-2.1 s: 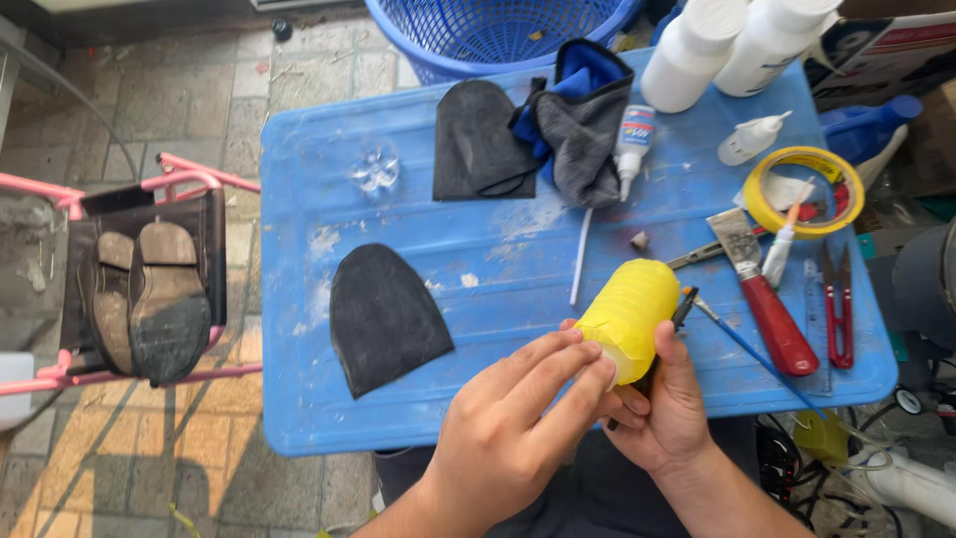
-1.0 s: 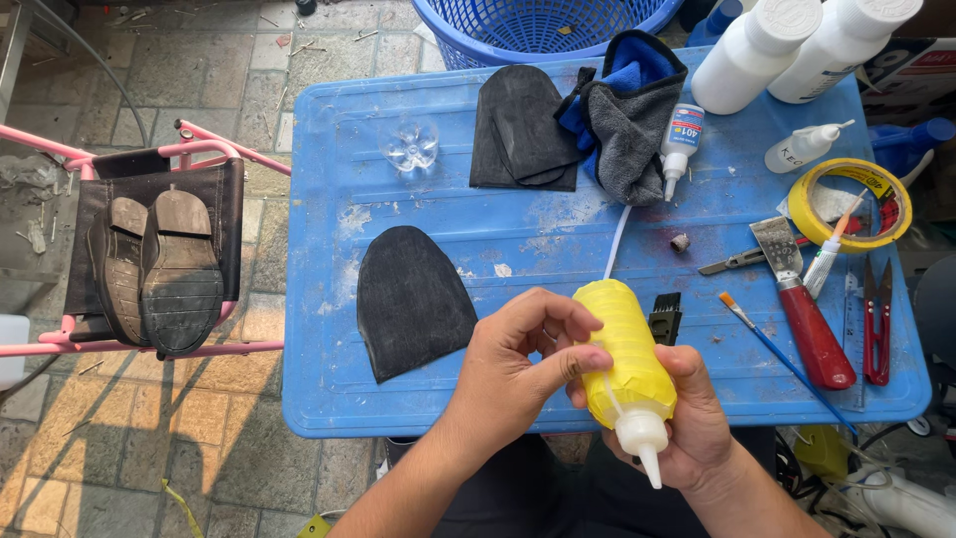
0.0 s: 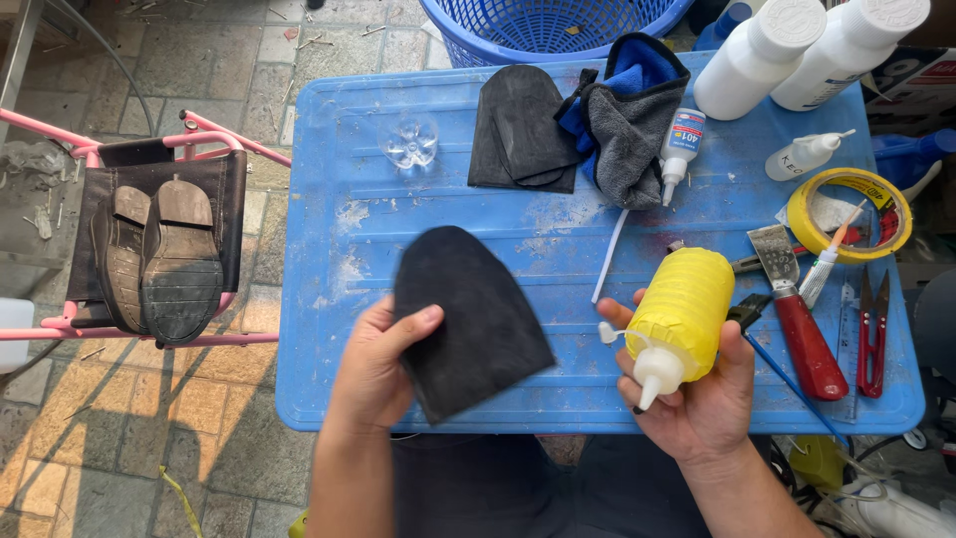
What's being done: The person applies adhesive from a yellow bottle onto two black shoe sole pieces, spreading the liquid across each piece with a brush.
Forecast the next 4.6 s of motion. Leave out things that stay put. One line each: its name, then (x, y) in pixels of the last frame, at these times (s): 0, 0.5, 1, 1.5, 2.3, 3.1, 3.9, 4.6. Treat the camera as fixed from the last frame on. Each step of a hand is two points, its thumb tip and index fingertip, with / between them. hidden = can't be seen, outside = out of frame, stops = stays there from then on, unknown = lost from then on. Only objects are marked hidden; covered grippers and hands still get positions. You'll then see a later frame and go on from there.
yellow glue bottle: (681, 314) (696, 333) (674, 333) (713, 282) (642, 230) (643, 231) (649, 233) (664, 240)
black rubber sole piece: (468, 323) (535, 344) (530, 355) stops
black plastic brush: (742, 317) (747, 366) (724, 361) (769, 328) (704, 269) (707, 270) (713, 276) (730, 292)
left hand: (431, 312)/(445, 292) (471, 310)/(516, 306) (455, 326)/(548, 277) (458, 307)/(547, 282) (466, 313)/(554, 296) (468, 313)/(533, 277) (468, 314)/(537, 277) (461, 314)/(541, 286)
right hand: (744, 325)/(638, 297) (746, 352)/(649, 314) (721, 342)/(628, 321) (722, 309)/(657, 266) (615, 259)/(600, 230) (613, 261)/(596, 229) (621, 265)/(611, 234) (634, 271)/(629, 237)

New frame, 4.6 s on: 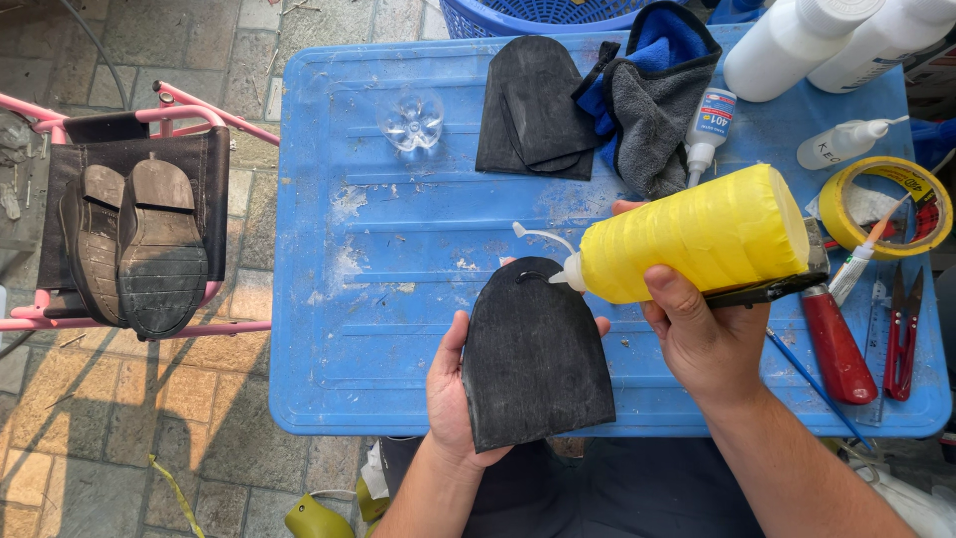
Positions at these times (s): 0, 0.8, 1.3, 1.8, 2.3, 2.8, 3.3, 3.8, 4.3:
yellow glue bottle: (687, 236) (703, 269) (717, 299) (728, 329) (741, 361) (713, 342) (606, 266) (580, 203) (585, 197)
black rubber sole piece: (536, 357) (530, 351) (528, 350) (525, 348) (523, 346) (521, 344) (515, 362) (438, 412) (485, 390)
black plastic brush: (759, 294) (774, 331) (788, 363) (807, 397) (823, 431) (768, 399) (638, 327) (599, 260) (686, 312)
left hand: (462, 309)/(547, 280) (448, 312)/(519, 292) (447, 312)/(520, 279) (443, 303)/(518, 261) (440, 303)/(516, 259) (436, 304)/(515, 256) (441, 336)/(506, 315) (356, 387)/(426, 314) (407, 348)/(507, 308)
right hand: (654, 270)/(647, 231) (671, 301)/(672, 248) (685, 328)/(681, 274) (702, 360)/(683, 303) (714, 390)/(697, 340) (719, 382)/(649, 309) (678, 236)/(571, 256) (622, 196)/(527, 223) (685, 334)/(661, 329)

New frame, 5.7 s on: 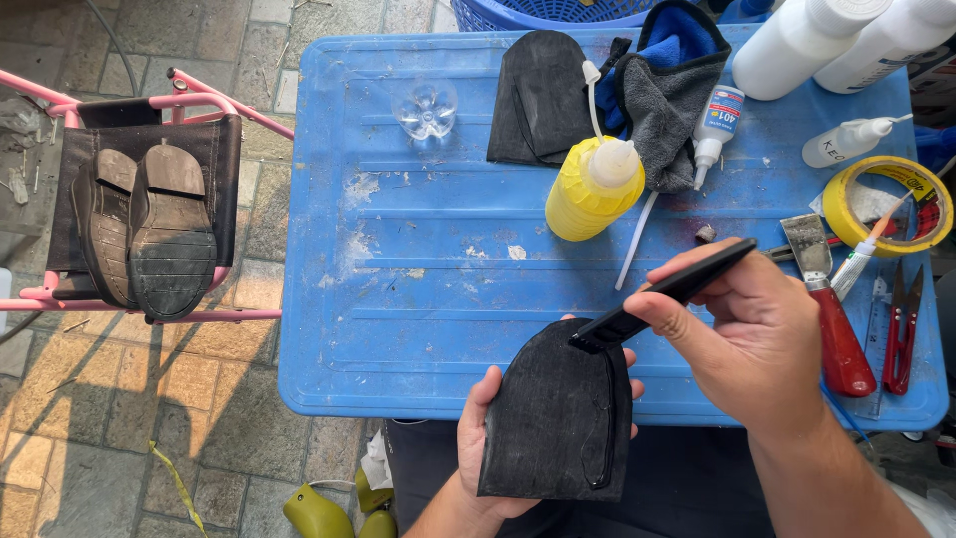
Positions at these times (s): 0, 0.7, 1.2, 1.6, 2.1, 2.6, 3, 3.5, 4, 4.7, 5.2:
black rubber sole piece: (557, 414) (555, 413) (554, 406) (552, 398) (545, 390) (545, 383) (549, 383) (539, 371) (526, 360) (512, 349) (497, 337)
black plastic brush: (665, 291) (737, 297) (707, 333) (733, 356) (764, 362) (772, 351) (712, 314) (713, 365) (740, 373) (715, 386) (726, 410)
left hand: (497, 363)/(580, 322) (488, 365)/(577, 329) (483, 363)/(565, 325) (476, 364)/(552, 346) (460, 370)/(531, 353) (459, 370)/(528, 353) (462, 374)/(524, 357) (450, 361)/(528, 303) (436, 360)/(516, 319) (425, 356)/(493, 320) (395, 362)/(478, 309)
right hand: (642, 305)/(661, 274) (699, 290)/(738, 279) (685, 318)/(720, 311) (706, 338)/(740, 335) (748, 336)/(785, 339) (753, 333)/(793, 329) (689, 300)/(727, 302) (690, 349)/(723, 349) (724, 354)/(759, 357) (702, 365)/(739, 374) (712, 386)/(765, 387)

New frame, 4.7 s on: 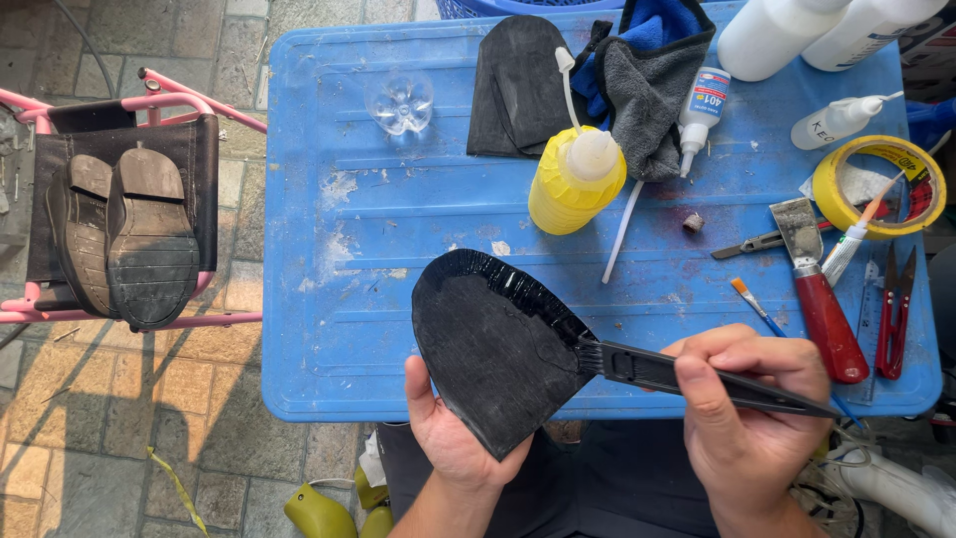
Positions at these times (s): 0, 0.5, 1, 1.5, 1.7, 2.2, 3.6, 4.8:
black rubber sole piece: (499, 350) (483, 338) (468, 334) (464, 335) (466, 338) (461, 340) (485, 350) (505, 360)
black plastic brush: (705, 383) (716, 408) (713, 418) (682, 414) (682, 414) (668, 433) (647, 425) (731, 318)
left hand: (410, 359)/(479, 321) (380, 366)/(463, 310) (365, 371)/(448, 309) (364, 373)/(448, 308) (365, 379)/(448, 310) (360, 386)/(445, 317) (388, 361)/(455, 320) (401, 358)/(470, 323)
right hand: (691, 362)/(729, 371) (701, 384)/(755, 383) (694, 393)/(731, 401) (659, 383)/(697, 393) (660, 395)/(712, 397) (639, 404)/(680, 419) (620, 407)/(578, 383) (732, 288)/(708, 296)

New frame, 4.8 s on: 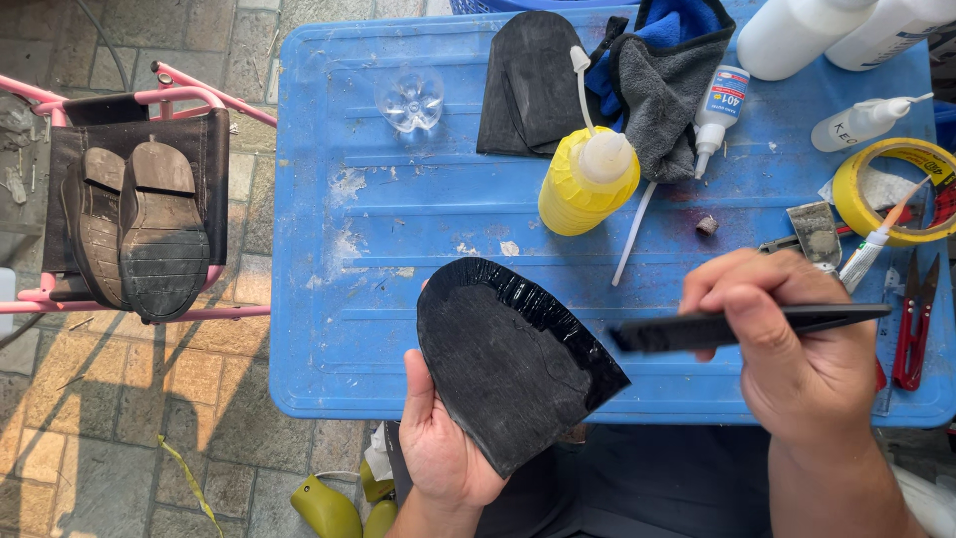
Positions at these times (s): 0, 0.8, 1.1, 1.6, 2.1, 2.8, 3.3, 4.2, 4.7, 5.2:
black rubber sole piece: (514, 363) (523, 367) (533, 373) (548, 379) (551, 384) (530, 382) (535, 370) (503, 354) (464, 333) (491, 389)
black plastic brush: (747, 326) (742, 315) (764, 298) (750, 279) (692, 281) (706, 271) (675, 354) (673, 450) (601, 446) (661, 395)
left hand: (410, 359)/(479, 325) (421, 351)/(482, 306) (431, 351)/(473, 295) (453, 348)/(497, 297) (455, 351)/(501, 301) (434, 340)/(494, 323) (438, 328)/(499, 310) (401, 331)/(464, 302) (380, 377)/(418, 325) (371, 397)/(448, 352)
right hand: (748, 296)/(723, 303) (751, 280)/(716, 299) (767, 260)/(734, 278) (743, 245)/(722, 256) (689, 247)/(675, 268) (657, 273)/(659, 227) (641, 365)/(593, 317) (661, 459)/(621, 406) (557, 431)/(571, 343) (602, 393)/(621, 293)

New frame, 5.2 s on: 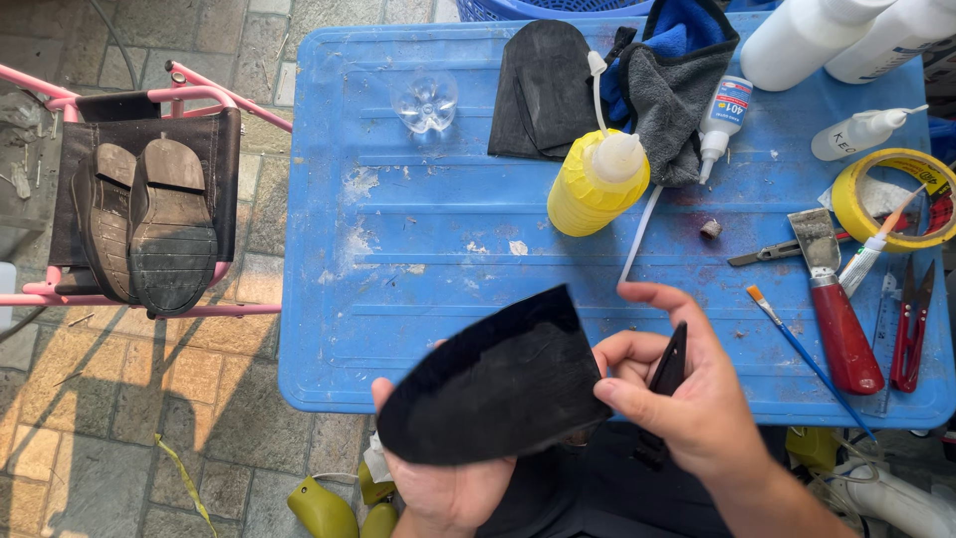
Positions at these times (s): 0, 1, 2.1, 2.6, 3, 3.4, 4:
yellow glue bottle: (597, 184) (597, 184) (582, 180) (655, 261) (681, 223) (667, 222) (667, 238)
black rubber sole piece: (496, 381) (526, 411) (437, 348) (461, 336) (478, 360) stops
black plastic brush: (663, 389) (603, 406) (596, 284) (660, 343) (674, 312) (711, 298) (724, 308)
left hand: (377, 388)/(455, 344) (386, 370)/(514, 320) (346, 336)/(406, 269) (367, 330)/(428, 258) (382, 346)/(454, 278) stops
right hand: (605, 386)/(624, 289) (612, 404)/(558, 316) (618, 180)/(551, 192) (721, 270)/(646, 246) (690, 246)/(675, 234) (659, 254)/(680, 215) (652, 265)/(686, 208)

